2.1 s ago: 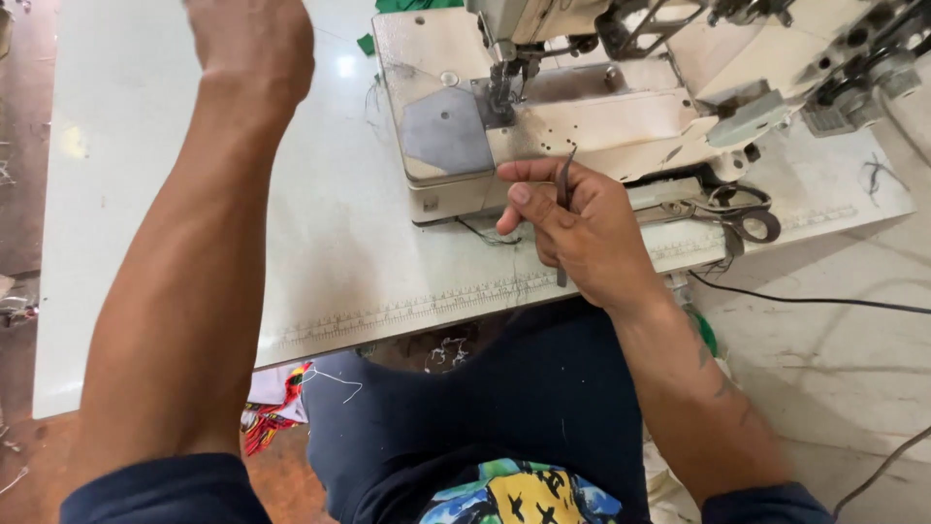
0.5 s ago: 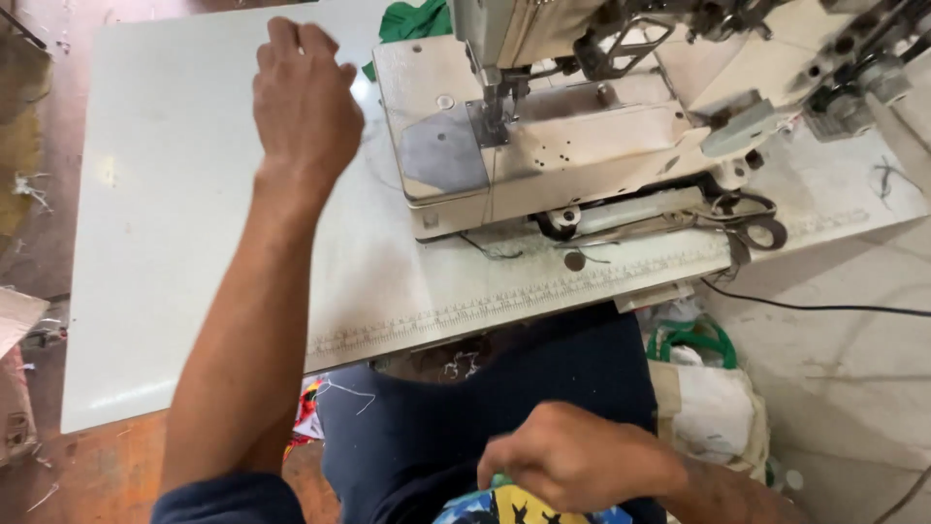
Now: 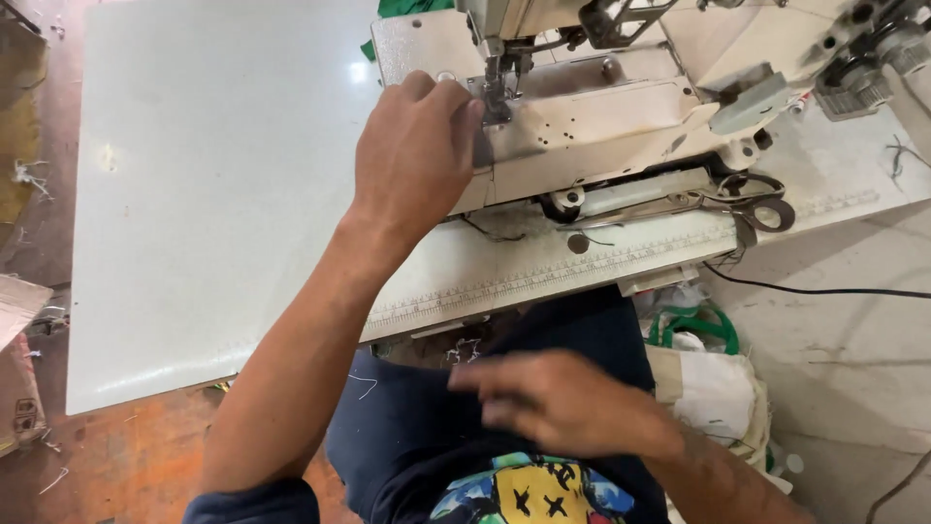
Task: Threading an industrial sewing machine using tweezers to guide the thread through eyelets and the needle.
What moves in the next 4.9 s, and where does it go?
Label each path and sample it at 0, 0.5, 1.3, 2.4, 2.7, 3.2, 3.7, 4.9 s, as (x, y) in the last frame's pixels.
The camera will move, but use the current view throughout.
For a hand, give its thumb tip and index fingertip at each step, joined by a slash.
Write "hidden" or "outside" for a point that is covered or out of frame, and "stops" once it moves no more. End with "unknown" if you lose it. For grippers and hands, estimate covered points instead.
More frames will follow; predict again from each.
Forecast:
curved metal tweezers: hidden (597, 246) (519, 256) stops
large metal scissors: (703, 202) (703, 202) (703, 202) (703, 202) (703, 202) (712, 211) (719, 203) (662, 182)
black thread strand: (487, 153) (454, 134) (444, 121) hidden hidden (500, 110) (491, 135) (480, 117)
left hand: (478, 110)/(470, 125) (418, 175)/(413, 180) (498, 310)/(480, 297) (499, 96)/(497, 105) (496, 93)/(493, 101) (485, 97)/(488, 109) (499, 79)/(488, 110) (467, 88)/(470, 121)
right hand: (492, 411)/(454, 378) (569, 255)/(566, 220) (561, 238)/(564, 217) (628, 229)/(637, 205) (628, 229)/(637, 205) (629, 229)/(638, 206) (665, 187)/(660, 179) (538, 170)/(577, 178)

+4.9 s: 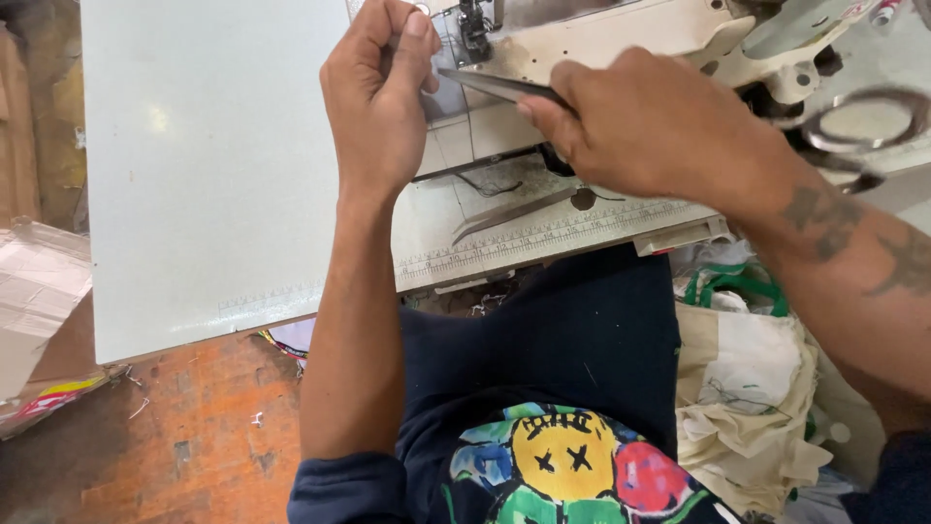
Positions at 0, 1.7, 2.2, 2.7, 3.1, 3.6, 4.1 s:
large metal scissors: (662, 119) (751, 131) stops
black thread strand: (439, 51) (532, 120) (532, 131) (492, 122) (502, 167) (502, 95) (517, 99)
right hand: (522, 111)/(574, 120) (550, 189)/(530, 183) (558, 212)/(540, 199) (527, 306)/(508, 308) (534, 296)/(522, 262) (497, 113)/(504, 126) (516, 130)/(514, 131)

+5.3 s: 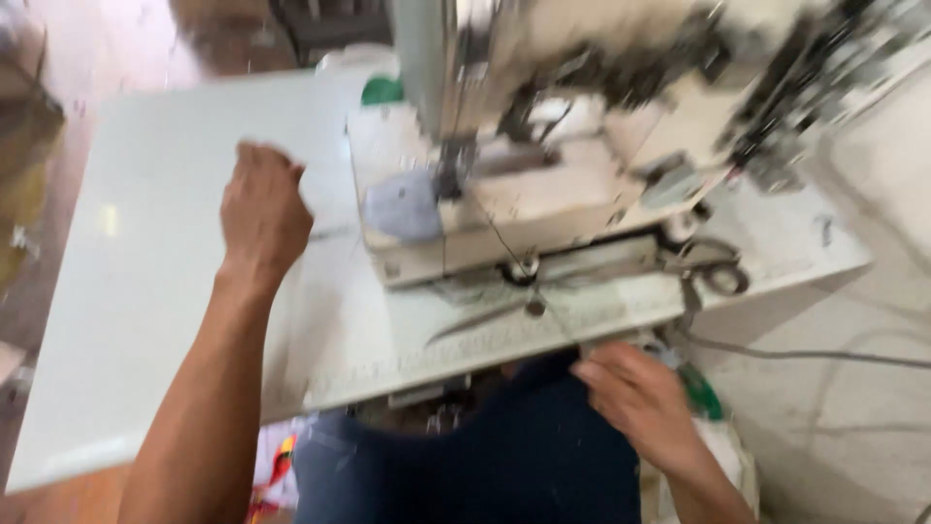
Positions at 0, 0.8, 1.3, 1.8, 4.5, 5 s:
large metal scissors: (662, 263) (662, 263) (662, 263) (662, 263) (656, 316) (668, 336)
black thread strand: (521, 269) (478, 297) (467, 291) (472, 233) hidden (432, 287)
left hand: (293, 170)/(283, 168) (328, 160)/(311, 133) (457, 217)/(446, 219) (473, 263)/(465, 271) unknown
right hand: (580, 368)/(590, 383) (513, 499)/(527, 510) (534, 396)/(529, 364) (474, 217)/(474, 199) (584, 304)/(609, 296) (601, 312)/(629, 318)

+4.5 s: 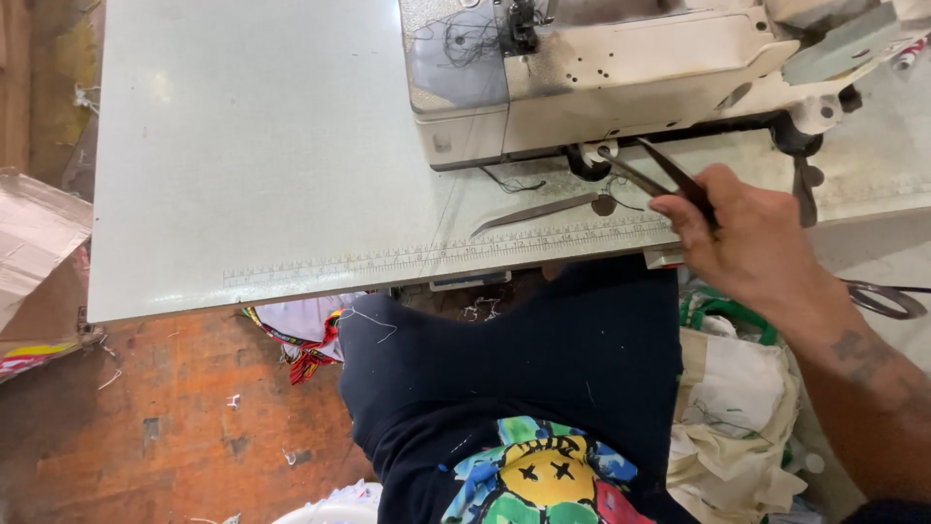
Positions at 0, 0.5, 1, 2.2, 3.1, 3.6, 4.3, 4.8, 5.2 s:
large metal scissors: (749, 233) (766, 262) (740, 243) (790, 189) (790, 143) stops
black thread strand: hidden (483, 175) hidden (481, 19) (481, 19) (530, 57) (536, 53) (550, 27) outside
right hand: (660, 211)/(692, 205) (682, 221)/(714, 233) (654, 217)/(672, 214) (715, 200)/(684, 159) (704, 178)/(707, 146) (701, 179)/(704, 145) (691, 184)/(709, 133) (775, 142)/(793, 109) (620, 94)/(647, 39)

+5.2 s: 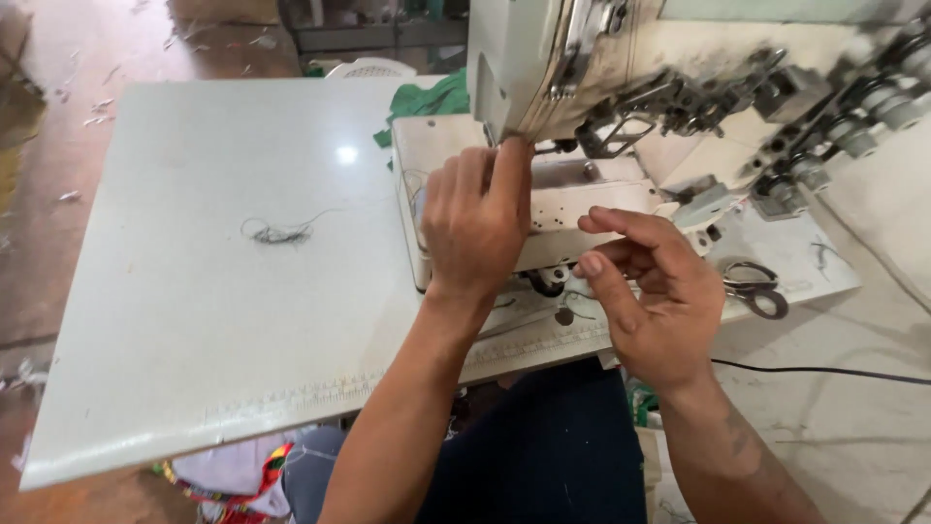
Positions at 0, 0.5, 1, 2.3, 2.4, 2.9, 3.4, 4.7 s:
black thread strand: (542, 184) (568, 163) (591, 116) (583, 136) (582, 137) (581, 138) (578, 138) hidden
left hand: (534, 157)/(517, 148) (518, 225)/(513, 205) (578, 45)/(579, 39) (588, 18)/(594, 30) (589, 23)/(595, 34) (587, 22)/(593, 45) (580, 22)/(585, 42) (561, 52)/(559, 61)
right hand: (588, 253)/(601, 220) (551, 170)/(537, 168) (544, 222)/(536, 236) (547, 230)/(529, 229) (546, 230)/(528, 230) (544, 230)/(527, 229) (545, 231)/(525, 229) (578, 234)/(563, 230)

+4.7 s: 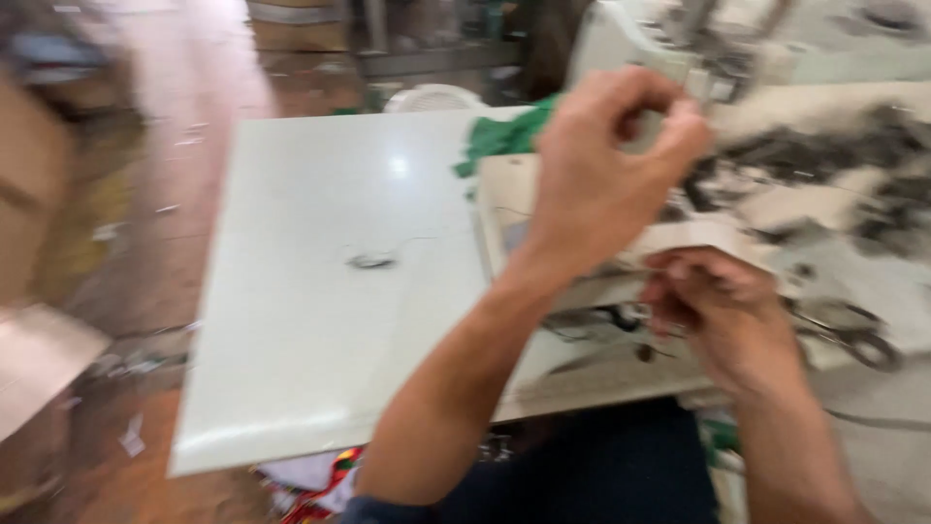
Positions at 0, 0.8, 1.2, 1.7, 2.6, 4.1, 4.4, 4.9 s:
white thread strand: hidden (685, 225) (607, 279) (638, 281) (608, 258) (600, 255) (592, 248) (609, 259)
left hand: (688, 114)/(685, 122) (576, 226)/(577, 244) (578, 300)/(586, 306) (530, 312)/(544, 321) (619, 251)/(618, 247) (594, 258)/(591, 265) (586, 252)/(587, 249) (605, 261)/(606, 261)
right hand: (673, 272)/(654, 265) (729, 274)/(769, 243) (639, 247)/(638, 207) (729, 264)/(746, 254) (592, 265)/(581, 280) (732, 326)/(745, 321) (606, 359)/(599, 337) (712, 335)/(725, 322)

